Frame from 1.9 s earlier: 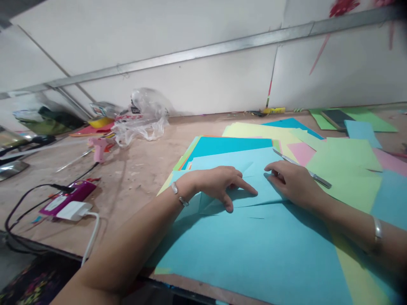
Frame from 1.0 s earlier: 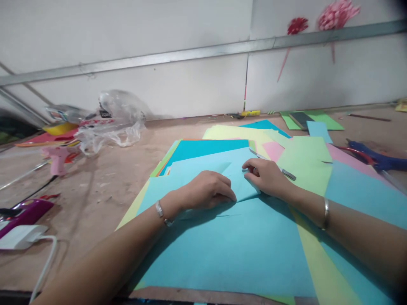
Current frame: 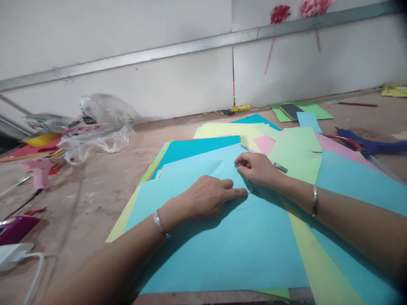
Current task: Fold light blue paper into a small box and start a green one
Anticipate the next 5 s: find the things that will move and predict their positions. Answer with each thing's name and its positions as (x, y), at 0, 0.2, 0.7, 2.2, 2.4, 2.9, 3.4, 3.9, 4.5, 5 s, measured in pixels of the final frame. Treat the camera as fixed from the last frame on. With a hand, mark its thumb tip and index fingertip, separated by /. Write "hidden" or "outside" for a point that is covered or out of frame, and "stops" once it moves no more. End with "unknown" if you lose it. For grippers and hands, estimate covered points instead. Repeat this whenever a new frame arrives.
small light blue paper square: (231, 179) (232, 178) (229, 179) (218, 186) (215, 186) (212, 167) (210, 161) (213, 165) (218, 160) (217, 153)
left hand: (225, 195)/(244, 193) (229, 194)/(251, 192) (228, 197)/(247, 191) (202, 192)/(204, 169) (201, 193)/(198, 179) (193, 175)/(196, 182) (174, 132)/(178, 143) (210, 144)/(210, 140) (228, 162)/(230, 158) (215, 158)/(211, 146)
right hand: (240, 167)/(236, 167) (240, 167)/(235, 166) (236, 166)/(235, 169) (236, 175)/(229, 169) (232, 177)/(231, 171) (234, 167)/(229, 170) (236, 163)/(238, 166) (228, 180)/(224, 168) (228, 178)/(224, 178) (238, 160)/(241, 169)

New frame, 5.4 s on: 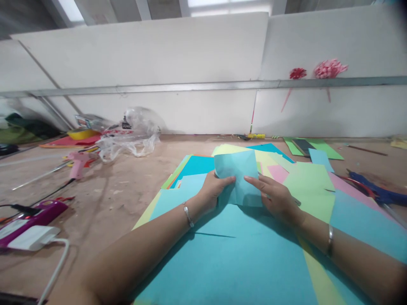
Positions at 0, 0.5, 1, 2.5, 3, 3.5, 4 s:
small light blue paper square: (238, 177) (244, 177) (250, 174) (248, 180) (243, 186) (236, 200) (235, 205)
left hand: (240, 177)/(234, 171) (237, 179)/(234, 174) (227, 163)/(230, 158) (234, 172)/(230, 170) (228, 176)/(225, 179) (219, 193)/(216, 195) (215, 196)/(216, 200)
right hand: (263, 189)/(245, 178) (262, 184)/(258, 182) (267, 174)/(268, 181) (264, 175)/(266, 168) (261, 179)/(260, 181) (253, 190)/(253, 196) (252, 193)/(254, 199)

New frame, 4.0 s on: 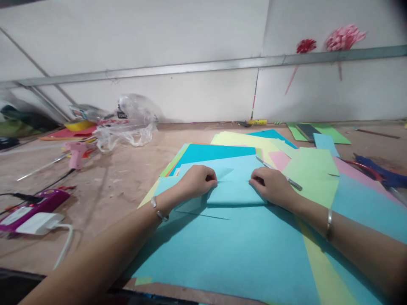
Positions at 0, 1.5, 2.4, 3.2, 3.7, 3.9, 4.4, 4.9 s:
small light blue paper square: (234, 191) (241, 195) (233, 198) (237, 197) stops
left hand: (214, 183)/(215, 187) (222, 192)/(239, 194) (226, 192)/(245, 191) (231, 200)/(245, 187) (232, 207)/(245, 185) (232, 207)/(244, 185) (242, 210)/(244, 183) (216, 214)/(230, 176)
right hand: (251, 180)/(254, 185) (252, 183)/(261, 187) (246, 193)/(239, 197) (253, 209)/(234, 213) (266, 218)/(256, 217) (279, 222)/(271, 228) (261, 218)/(263, 230) (262, 217)/(265, 232)

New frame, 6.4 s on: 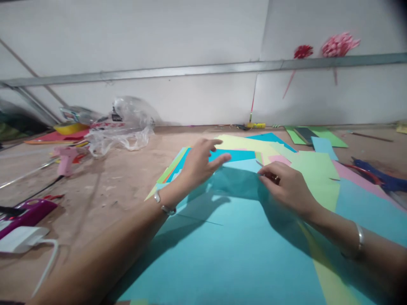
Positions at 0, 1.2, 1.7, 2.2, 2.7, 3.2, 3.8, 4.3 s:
small light blue paper square: (234, 180) (234, 185) (243, 192) (240, 199) (240, 198) (240, 196) (235, 197) (233, 197)
left hand: (227, 162)/(224, 148) (230, 167)/(222, 160) (227, 177)/(230, 167) (227, 180)/(232, 181) (237, 196)/(236, 181) (235, 212)/(241, 184) (233, 220)/(245, 181) (230, 219)/(245, 180)
right hand: (262, 177)/(259, 180) (262, 177)/(254, 164) unknown

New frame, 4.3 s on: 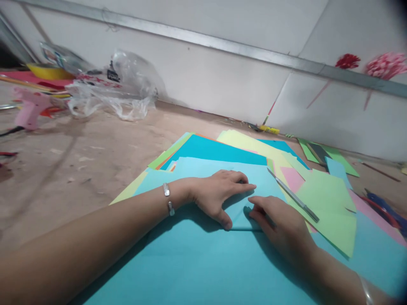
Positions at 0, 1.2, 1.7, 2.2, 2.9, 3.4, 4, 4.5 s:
left hand: (235, 236)/(257, 190) (246, 223)/(255, 195) (243, 223)/(255, 192) (245, 227)/(256, 193) (234, 232)/(256, 183) (237, 240)/(257, 184) (238, 230)/(257, 184) (239, 231)/(256, 189)

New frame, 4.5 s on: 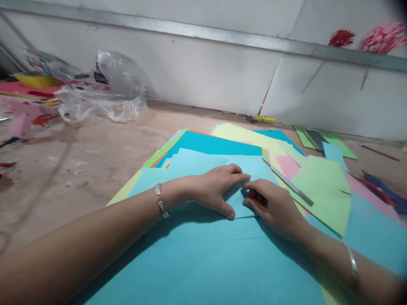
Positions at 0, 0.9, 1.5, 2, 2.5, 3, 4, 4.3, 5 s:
small light blue paper square: (240, 197) (245, 196) (245, 196) (248, 196) (247, 195) (247, 196) (240, 188) (246, 185) (245, 185)
left hand: (234, 220)/(250, 179) (234, 219)/(239, 207) (234, 219)/(240, 205) (232, 219)/(240, 207) (230, 218)/(241, 206) (230, 218)/(239, 207) (233, 175)/(236, 168) (239, 191)/(240, 172) (240, 192)/(242, 171)
right hand: (248, 197)/(245, 193) (246, 198)/(258, 203) (243, 212)/(253, 218) (259, 212)/(270, 212) (247, 217)/(239, 220) (273, 236)/(271, 241) (261, 195)/(248, 196) (269, 210)/(267, 222) (259, 215)/(253, 218)

